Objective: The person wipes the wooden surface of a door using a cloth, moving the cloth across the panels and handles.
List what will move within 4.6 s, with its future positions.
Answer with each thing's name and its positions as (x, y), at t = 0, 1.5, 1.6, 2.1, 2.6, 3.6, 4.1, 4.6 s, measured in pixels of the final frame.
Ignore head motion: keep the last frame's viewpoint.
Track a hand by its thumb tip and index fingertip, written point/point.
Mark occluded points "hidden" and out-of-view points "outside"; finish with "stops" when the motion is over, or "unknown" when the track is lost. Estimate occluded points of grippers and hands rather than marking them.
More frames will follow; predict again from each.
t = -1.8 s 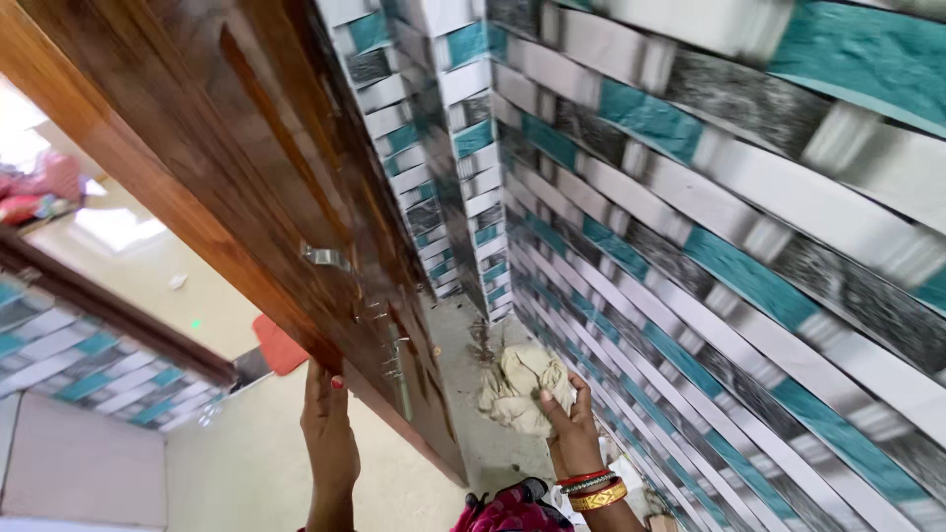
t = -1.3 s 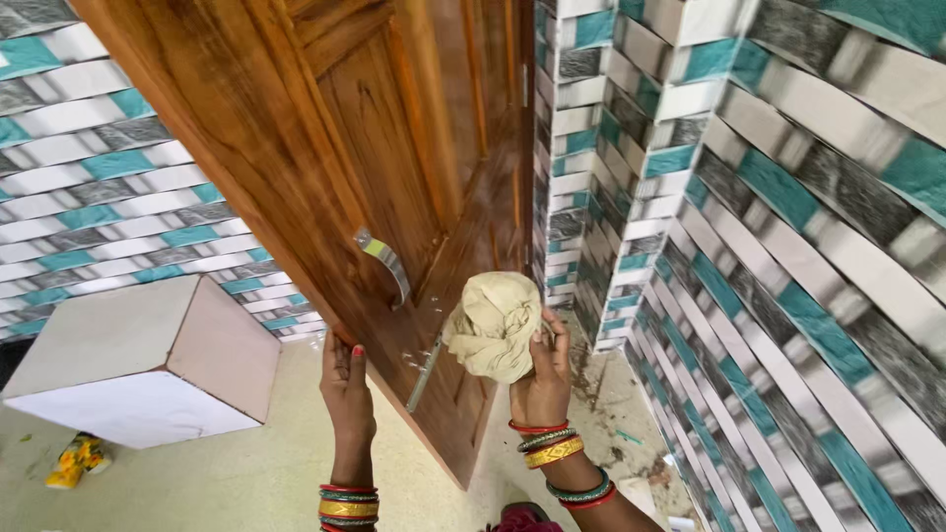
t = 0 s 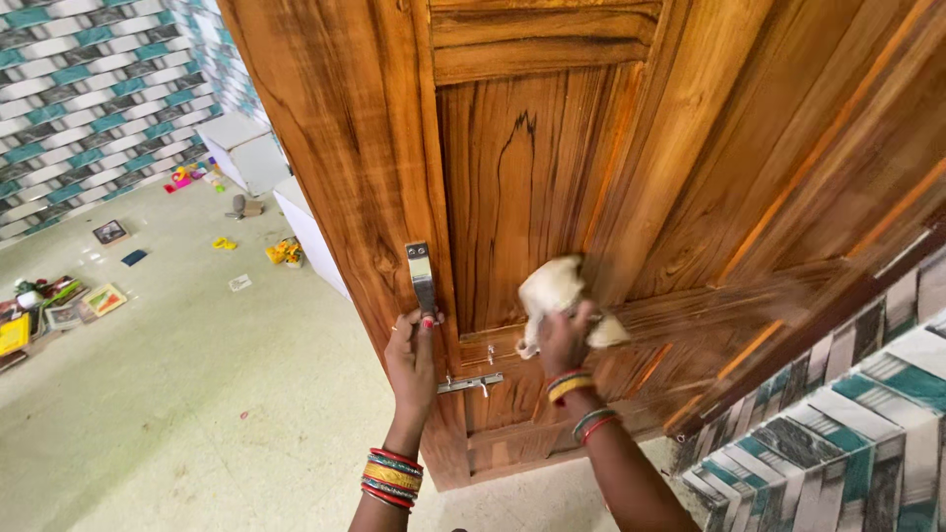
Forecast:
cream cleaning cloth: (556, 297) (460, 180) (470, 215) (433, 91) (654, 35) (574, 169) (610, 209) (644, 192)
wooden panelled door: (665, 207) (647, 144) (636, 150) (627, 146) (643, 126) (665, 113) (657, 119) (647, 120)
left hand: (426, 322)/(433, 313) (419, 227)/(413, 215) (420, 226)/(415, 215) (423, 202)/(418, 193) (438, 146)/(433, 141) (446, 133)/(440, 124) (446, 138)/(442, 127) (457, 136)/(439, 123)
right hand: (543, 307)/(549, 297) (444, 193)/(431, 170) (458, 232)/(450, 218) (441, 133)/(419, 99) (643, 70)/(657, 33) (577, 177)/(574, 170) (614, 200)/(621, 189) (680, 165)/(697, 153)

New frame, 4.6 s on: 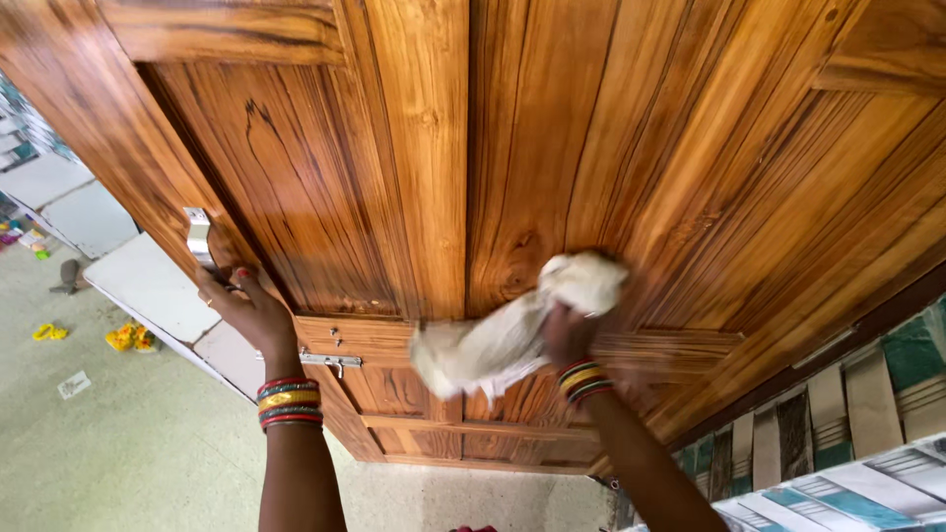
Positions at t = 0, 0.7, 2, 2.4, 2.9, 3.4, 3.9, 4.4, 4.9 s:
cream cleaning cloth: (525, 322) (465, 338) (629, 331) (718, 278) (733, 211) (789, 163) (722, 169) (791, 283) (917, 255)
wooden panelled door: (525, 199) (532, 214) (520, 212) (521, 220) (572, 120) stops
left hand: (241, 272)/(204, 258) (429, 320)/(403, 299) (579, 378)/(576, 341) (630, 307)/(624, 284) (645, 220)/(656, 197) (698, 193)/(704, 172) (684, 202)/(690, 187) (726, 305)/(756, 281) (842, 276)/(879, 251)
right hand: (566, 285)/(586, 265) (502, 298)/(520, 278) (621, 328)/(632, 319) (725, 288)/(735, 267) (730, 232)/(753, 221) (764, 193)/(792, 169) (699, 190)/(707, 168) (793, 248)/(826, 236) (940, 249)/outside

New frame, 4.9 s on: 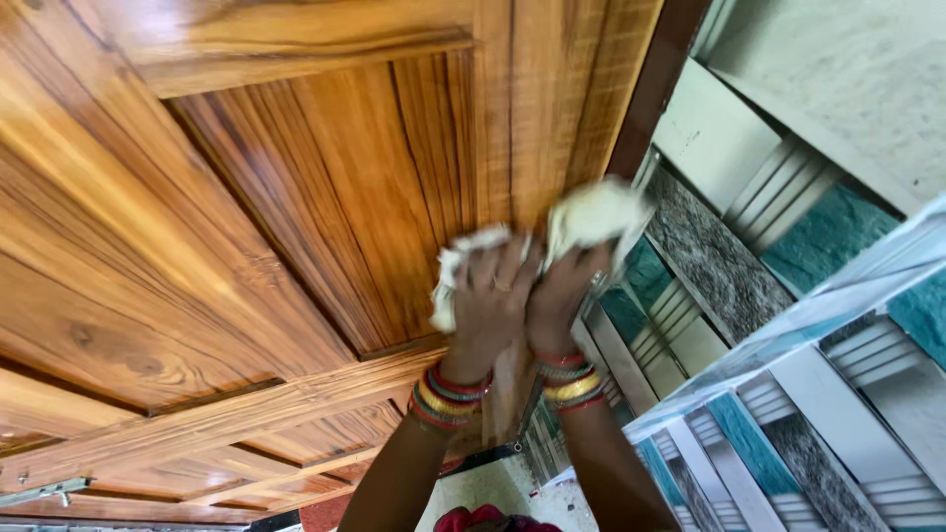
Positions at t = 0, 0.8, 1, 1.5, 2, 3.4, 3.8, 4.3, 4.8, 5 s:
cream cleaning cloth: (562, 233) (387, 300) (422, 262) (259, 374) (153, 358) (40, 417) outside outside (123, 472) (54, 491)
left hand: (524, 279)/(533, 243) (368, 335)/(351, 316) (370, 308)/(374, 281) (281, 373)/(250, 341) (183, 330)/(138, 301) (94, 430)/(58, 405) outside outside outside/(80, 513) outside
right hand: (572, 227)/(581, 204) (357, 327)/(350, 289) (381, 265)/(399, 224) (219, 379)/(211, 329) (115, 365)/(102, 304) (67, 428)/(35, 417) outside outside (148, 490)/(128, 458) outside/(15, 497)

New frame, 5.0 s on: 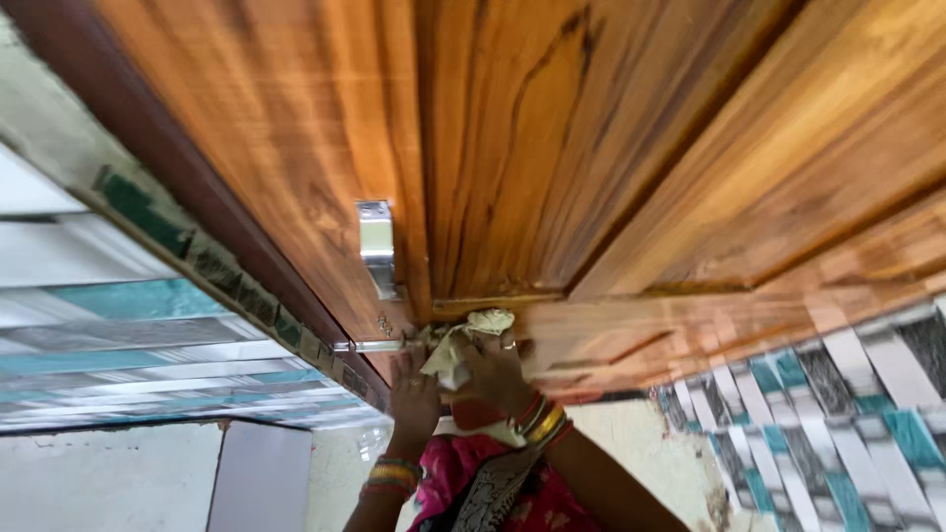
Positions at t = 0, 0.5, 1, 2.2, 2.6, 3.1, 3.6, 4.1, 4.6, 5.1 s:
cream cleaning cloth: (461, 341) (561, 319) (573, 325) (728, 308) (745, 323) (783, 319) (838, 300) (924, 269) outside outside
left hand: (446, 381)/(435, 378) (528, 351)/(532, 324) (513, 334)/(501, 334) (658, 327)/(648, 318) (692, 333)/(680, 326) (751, 323)/(721, 313) (816, 306)/(806, 291) (853, 298)/(858, 278) (928, 301)/(926, 296) (907, 311)/(904, 299)
right hand: (451, 386)/(462, 339) (562, 316)/(578, 307) (605, 329)/(610, 314) (740, 314)/(764, 299) (771, 320)/(782, 307) (807, 322)/(827, 301) (826, 304)/(848, 282) (923, 282)/(945, 271) outside outside

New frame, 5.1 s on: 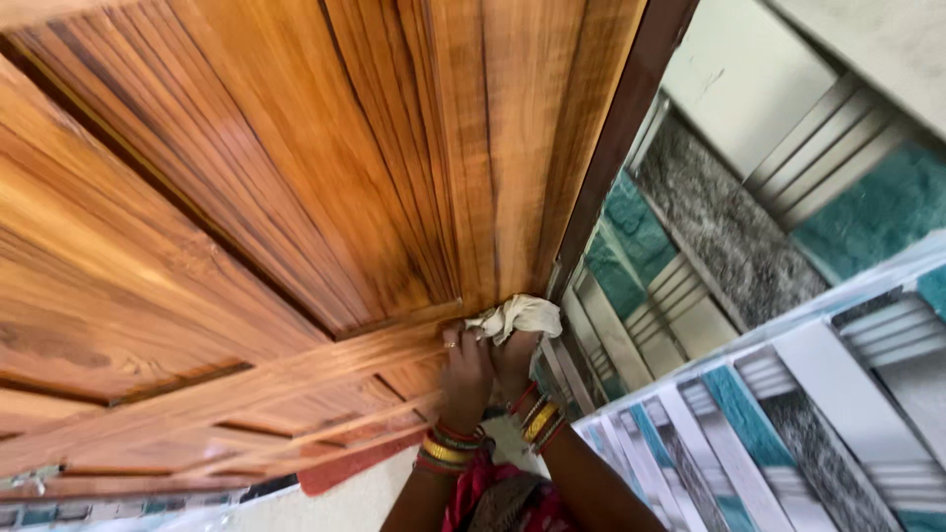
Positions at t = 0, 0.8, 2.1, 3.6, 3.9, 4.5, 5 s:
cream cleaning cloth: (517, 318) (489, 348) (466, 251) (207, 293) (313, 333) (210, 371) (130, 379)
left hand: (486, 342)/(479, 330) (440, 372)/(438, 353) (376, 273)/(341, 255) (178, 340)/(133, 324) (274, 352)/(257, 348) (154, 391)/(155, 391) (153, 394)/(62, 392)
right hand: (490, 320)/(494, 316) (475, 340)/(484, 320) (474, 248)/(481, 224) (198, 327)/(156, 308) (305, 331)/(307, 304) (222, 367)/(219, 338) (99, 401)/(60, 369)

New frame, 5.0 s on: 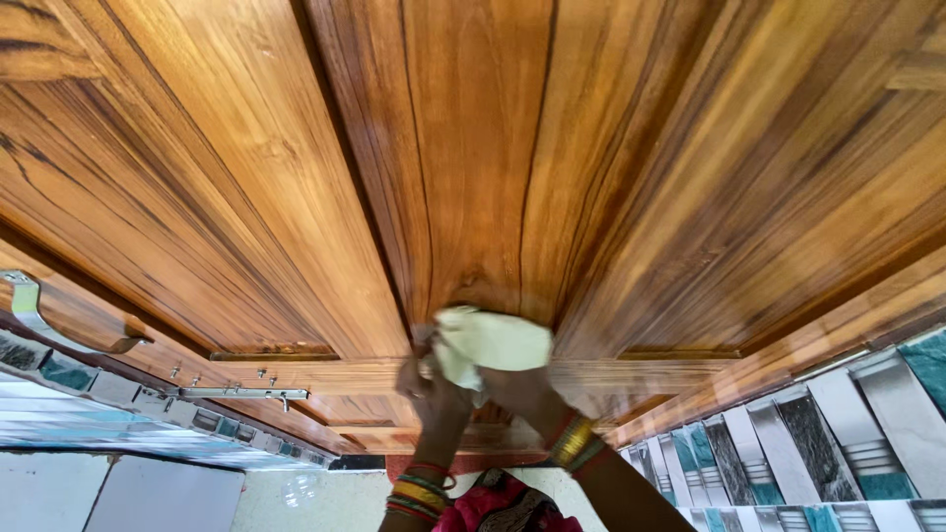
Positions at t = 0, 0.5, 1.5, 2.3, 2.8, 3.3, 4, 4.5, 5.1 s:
cream cleaning cloth: (488, 341) (376, 307) (249, 317) (79, 342) (92, 361) (207, 354) (0, 293) (70, 225) (216, 232)
left hand: (474, 357)/(423, 334) (361, 327)/(325, 318) (238, 330)/(232, 318) (21, 363)/(15, 328) (113, 382)/(67, 368) (183, 395)/(172, 371) outside (92, 304)/(81, 270) (192, 284)/(188, 253)
right hand: (475, 354)/(463, 318) (365, 332)/(355, 299) (240, 311)/(229, 289) (139, 339)/(124, 310) (111, 396)/(94, 376) (191, 361)/(205, 341) (14, 318)/(10, 301) (80, 242)/(96, 208) (254, 264)/(263, 236)

